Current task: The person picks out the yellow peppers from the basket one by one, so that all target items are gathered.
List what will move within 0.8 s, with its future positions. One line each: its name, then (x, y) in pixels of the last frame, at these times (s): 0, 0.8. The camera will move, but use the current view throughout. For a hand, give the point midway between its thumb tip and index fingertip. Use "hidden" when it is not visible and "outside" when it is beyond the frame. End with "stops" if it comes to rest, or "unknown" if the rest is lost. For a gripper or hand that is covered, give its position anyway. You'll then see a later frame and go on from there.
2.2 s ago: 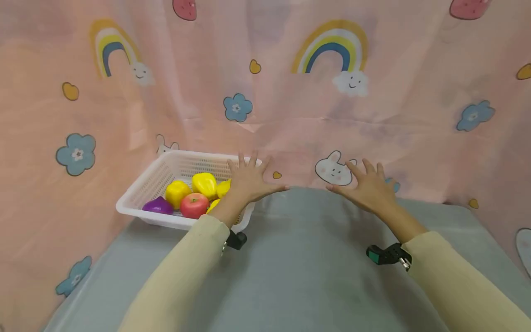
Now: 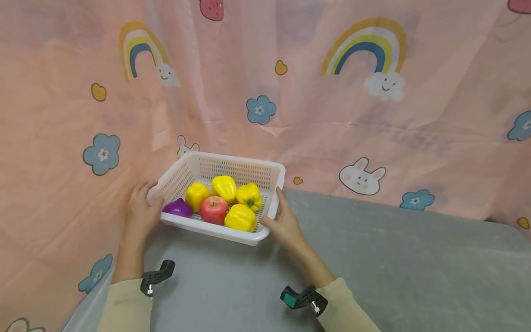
white plastic basket: (220, 197) (239, 193)
yellow bell pepper: (241, 219) (265, 214)
yellow bell pepper: (250, 197) (270, 193)
left hand: (167, 187) (184, 184)
right hand: (278, 201) (305, 194)

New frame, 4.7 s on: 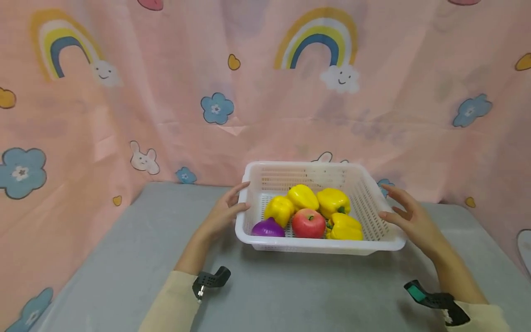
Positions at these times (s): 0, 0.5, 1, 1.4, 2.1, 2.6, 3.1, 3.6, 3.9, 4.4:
yellow bell pepper: (345, 229) (344, 229) (344, 229) (344, 229) (343, 229) (343, 229) (343, 228) (342, 227) (342, 225) (359, 213)
right hand: (386, 197) (370, 205) (344, 209) (336, 219) (335, 226) (336, 229) (335, 226) (334, 222) (337, 217) (357, 200)

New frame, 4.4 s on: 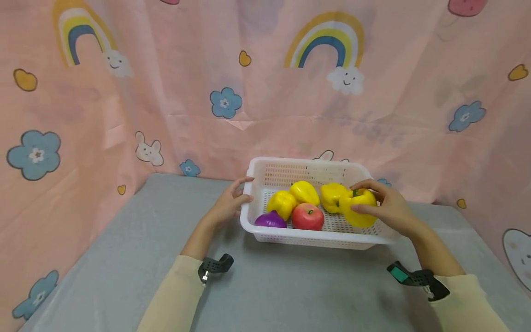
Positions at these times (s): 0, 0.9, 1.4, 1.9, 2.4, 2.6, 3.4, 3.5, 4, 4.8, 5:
yellow bell pepper: (359, 208) (415, 179) (414, 185) (409, 195) (399, 201) (397, 201) (398, 199) (396, 200) stops
right hand: (357, 197) (418, 171) (417, 176) (412, 185) (399, 192) (397, 195) (400, 193) (399, 194) (400, 193) (396, 194) (401, 189)

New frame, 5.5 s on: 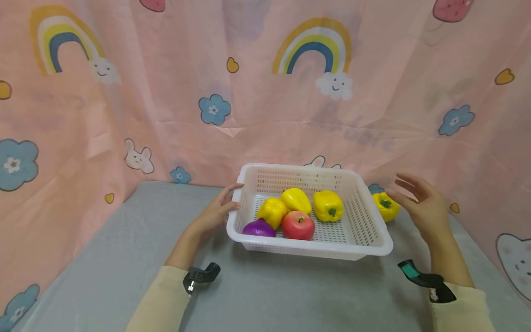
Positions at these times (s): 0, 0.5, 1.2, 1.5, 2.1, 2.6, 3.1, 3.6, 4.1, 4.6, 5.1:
right hand: (398, 181) (358, 184) (347, 189) (337, 190) (330, 195) (327, 206) (328, 201) (329, 195) (328, 203) (329, 202) (335, 192)

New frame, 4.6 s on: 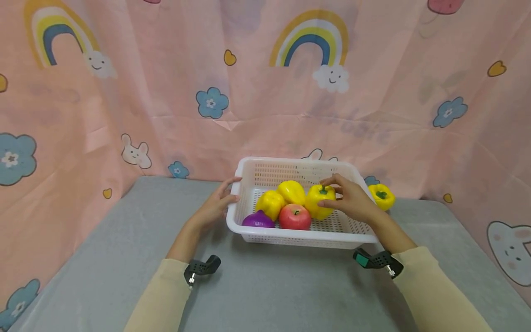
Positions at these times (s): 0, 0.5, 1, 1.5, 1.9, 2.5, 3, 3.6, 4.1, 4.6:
yellow bell pepper: (320, 202) (326, 196) (339, 190) (368, 183) (386, 180) (404, 178) (416, 178) (417, 187) (413, 193) (410, 197)
right hand: (327, 194) (332, 184) (348, 178) (379, 173) (399, 169) (416, 169) (427, 170) (430, 178) (424, 184) (420, 187)

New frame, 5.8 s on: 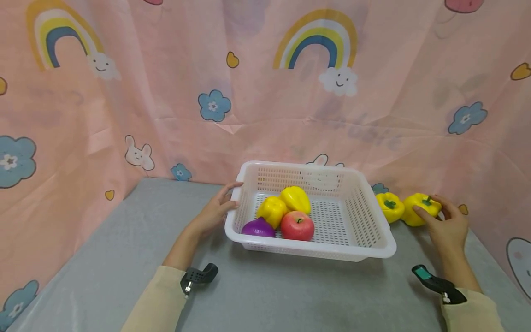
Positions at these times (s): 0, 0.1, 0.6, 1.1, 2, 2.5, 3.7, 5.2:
right hand: (431, 199) (431, 199) (433, 197) (440, 190) (440, 173) (414, 171) (327, 173) (272, 195)

